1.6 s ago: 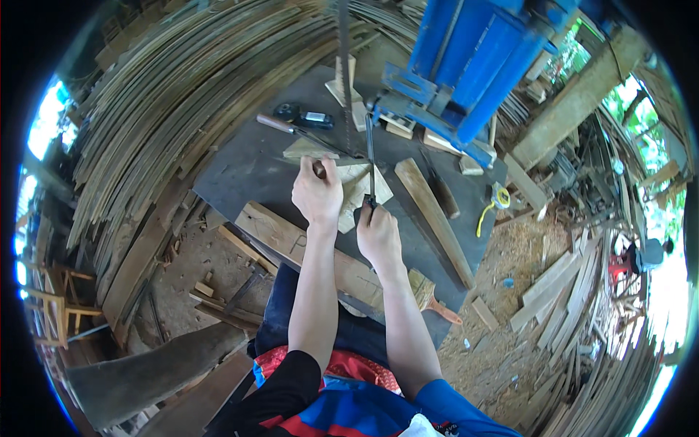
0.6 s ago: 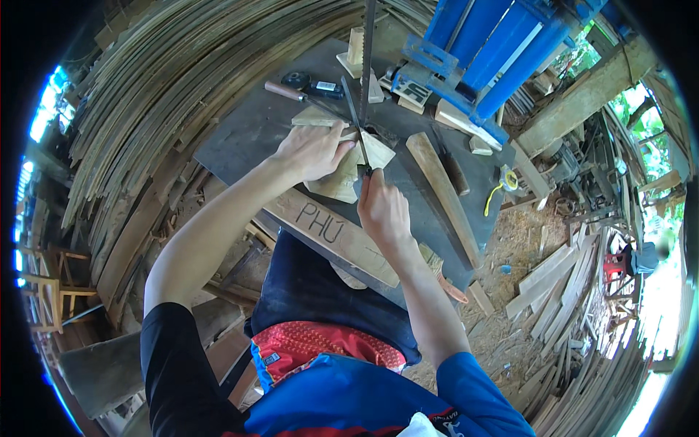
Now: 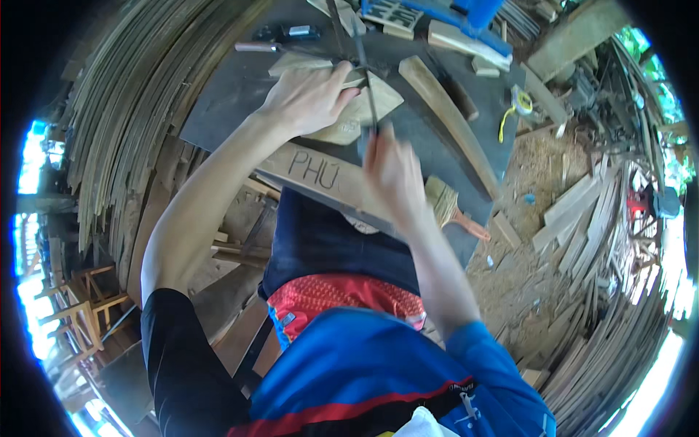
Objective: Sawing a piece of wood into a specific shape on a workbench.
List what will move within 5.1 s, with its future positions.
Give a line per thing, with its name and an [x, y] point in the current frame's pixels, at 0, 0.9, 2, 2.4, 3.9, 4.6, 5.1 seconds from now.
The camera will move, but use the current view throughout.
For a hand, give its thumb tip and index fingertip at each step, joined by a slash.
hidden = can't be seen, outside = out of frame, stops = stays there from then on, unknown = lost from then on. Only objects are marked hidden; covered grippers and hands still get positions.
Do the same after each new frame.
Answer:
angular wood block with drawn lines: [352, 107] [368, 123] [363, 119] [387, 129] [376, 116] [361, 102] [353, 101]
hand saw with cloth-wrapped handle: [371, 109] [409, 124] [400, 112] [400, 110] [396, 147] [395, 157] [394, 104]
left hand: [351, 90]/[340, 76] [397, 112]/[384, 97] [386, 108]/[377, 90] [416, 109]/[406, 96] [379, 108]/[370, 86] [371, 94]/[359, 75] [375, 89]/[363, 70]
right hand: [370, 137]/[380, 146] [409, 142]/[399, 160] [392, 139]/[382, 152] [390, 140]/[383, 152] [390, 168]/[387, 178] [395, 170]/[386, 176] [385, 154]/[385, 155]

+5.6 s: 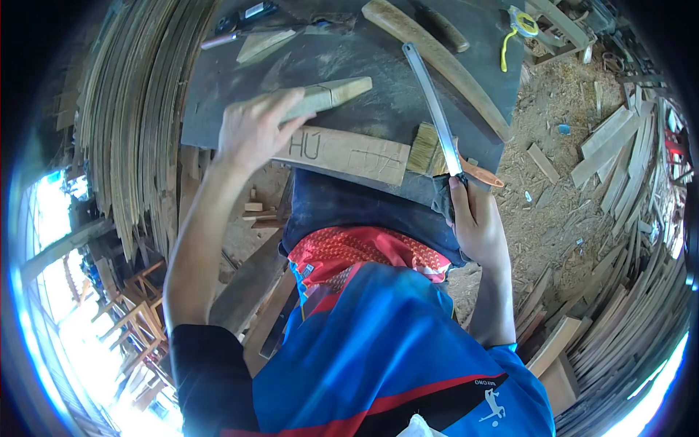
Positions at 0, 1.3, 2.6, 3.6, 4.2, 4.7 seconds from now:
angular wood block with drawn lines: [317, 98] [317, 111] [328, 108] [314, 87] [319, 75] [332, 114]
hand saw with cloth-wrapped handle: [442, 133] [363, 145] [366, 145] [350, 123] [342, 81] [365, 124]
left hand: [305, 118]/[300, 92] [316, 131]/[309, 107] [322, 127]/[315, 102] [312, 102]/[293, 86] [313, 88]/[296, 72] [326, 142]/[330, 111]
right hand: [452, 183]/[453, 201] [376, 197]/[389, 204] [378, 200]/[386, 207] [360, 172]/[374, 182] [342, 117]/[355, 134] [370, 170]/[379, 178]

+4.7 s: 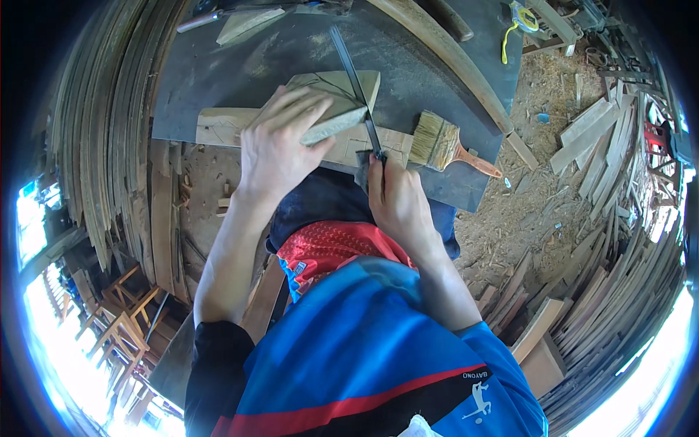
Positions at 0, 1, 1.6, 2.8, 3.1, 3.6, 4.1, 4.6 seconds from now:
angular wood block with drawn lines: [330, 104] [326, 103] [330, 99] [353, 77] [338, 82] [243, 172] [287, 194] [293, 114]
hand saw with cloth-wrapped handle: [365, 115] [364, 133] [358, 101] [385, 80] [371, 76] [281, 134] [332, 168] [333, 95]
curved plank marked PHÚ: [319, 142] [319, 142] [319, 142] [319, 142] [319, 142] [319, 142] [319, 142] [301, 72]
left hand: [321, 135]/[328, 100] [307, 131]/[320, 94] [338, 134]/[345, 108] [300, 75]/[332, 79] [284, 73]/[316, 71] [208, 189]/[192, 158] [250, 229]/[281, 193] [257, 113]/[278, 108]
right hand: [370, 164]/[379, 173] [365, 171]/[373, 181] [368, 139]/[377, 160] [385, 126]/[390, 137] [369, 114]/[373, 125] [292, 173]/[311, 198] [336, 220]/[342, 234] [335, 141]/[344, 146]

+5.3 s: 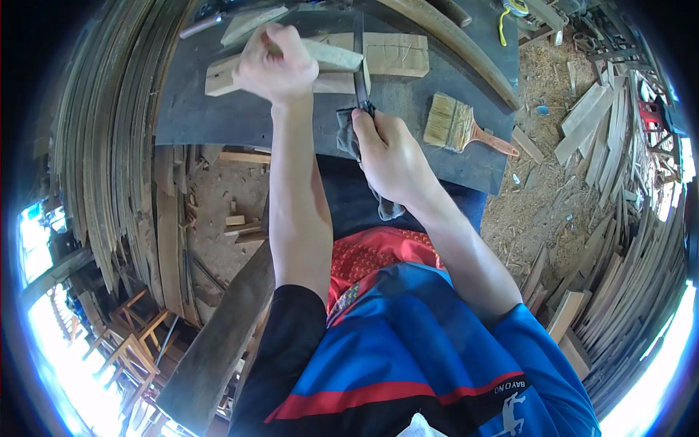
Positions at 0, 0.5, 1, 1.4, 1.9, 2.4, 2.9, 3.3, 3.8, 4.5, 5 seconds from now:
angular wood block with drawn lines: [325, 59] [337, 51] [344, 67] [338, 135] [330, 129] [345, 115] [319, 109] [299, 98] [310, 86] [316, 88] [316, 90]
hand saw with cloth-wrapped handle: [362, 87] [395, 128] [443, 174] [484, 215] [431, 229] [432, 245] [452, 142] [383, 105] [367, 91] [357, 84] [355, 85]
left hand: [277, 29]/[285, 49] outside/[295, 12] outside/[311, 26] [311, 129]/[310, 133] [283, 149]/[279, 139] [325, 147]/[313, 143] [293, 141]/[261, 141] [274, 122]/[253, 102] [329, 89]/[303, 56] [322, 89]/[305, 68] [319, 91]/[300, 70]
right hand: [361, 119]/[363, 144] [395, 190]/[396, 201] [465, 244]/[457, 252] [529, 252]/[533, 282] [470, 273]/[499, 285] [458, 280]/[476, 294] [473, 199]/[474, 216] [400, 151]/[405, 180] [376, 137]/[375, 144] [362, 125]/[375, 141] [360, 122]/[373, 139]

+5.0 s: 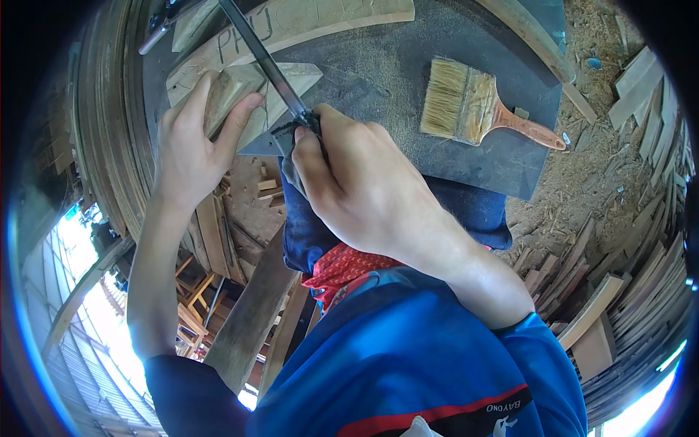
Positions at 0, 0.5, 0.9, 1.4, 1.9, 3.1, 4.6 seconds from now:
hand saw with cloth-wrapped handle: [284, 90] [279, 79] [281, 88] [276, 78] [298, 101] [282, 90] [284, 87]
right hand: [301, 140]/[325, 155] [284, 120]/[309, 139] [286, 144]/[313, 150] [280, 125]/[310, 148] [298, 135]/[325, 159] [297, 132]/[326, 163] [300, 128]/[323, 146]

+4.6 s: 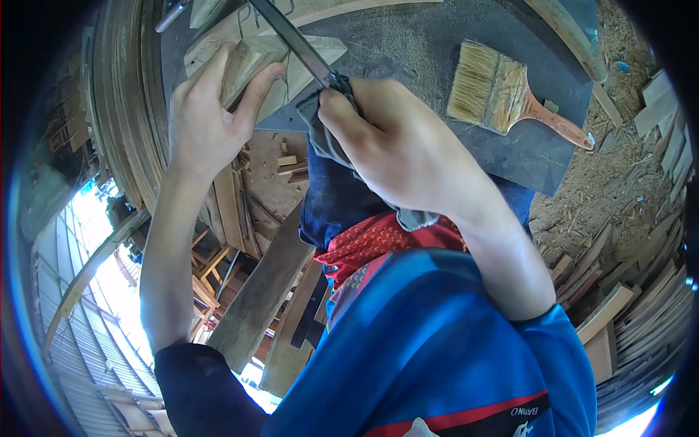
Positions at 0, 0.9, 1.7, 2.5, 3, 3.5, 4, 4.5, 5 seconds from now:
angular wood block with drawn lines: [273, 71] [262, 73] [258, 67] [259, 61] [265, 56] [267, 55] [263, 63] [253, 68] [246, 64]
hand saw with cloth-wrapped handle: [310, 59] [298, 53] [297, 36] [330, 81] [412, 78] [314, 68] [310, 48] [325, 58] [284, 19]
left hand: [280, 71]/[251, 50] [277, 72]/[251, 52] [268, 56]/[257, 30] [266, 47]/[254, 28] [265, 29]/[247, 15] [272, 31]/[254, 16] [267, 26]/[243, 17] [265, 32]/[239, 27] [269, 27]/[234, 8]
right hand: [325, 101]/[348, 121] [309, 100]/[324, 123] [294, 64]/[327, 109] [346, 127]/[362, 175] [446, 135]/[449, 180] [343, 107]/[351, 166] [320, 84]/[331, 123] [331, 139]/[327, 130] [288, 50]/[298, 98]

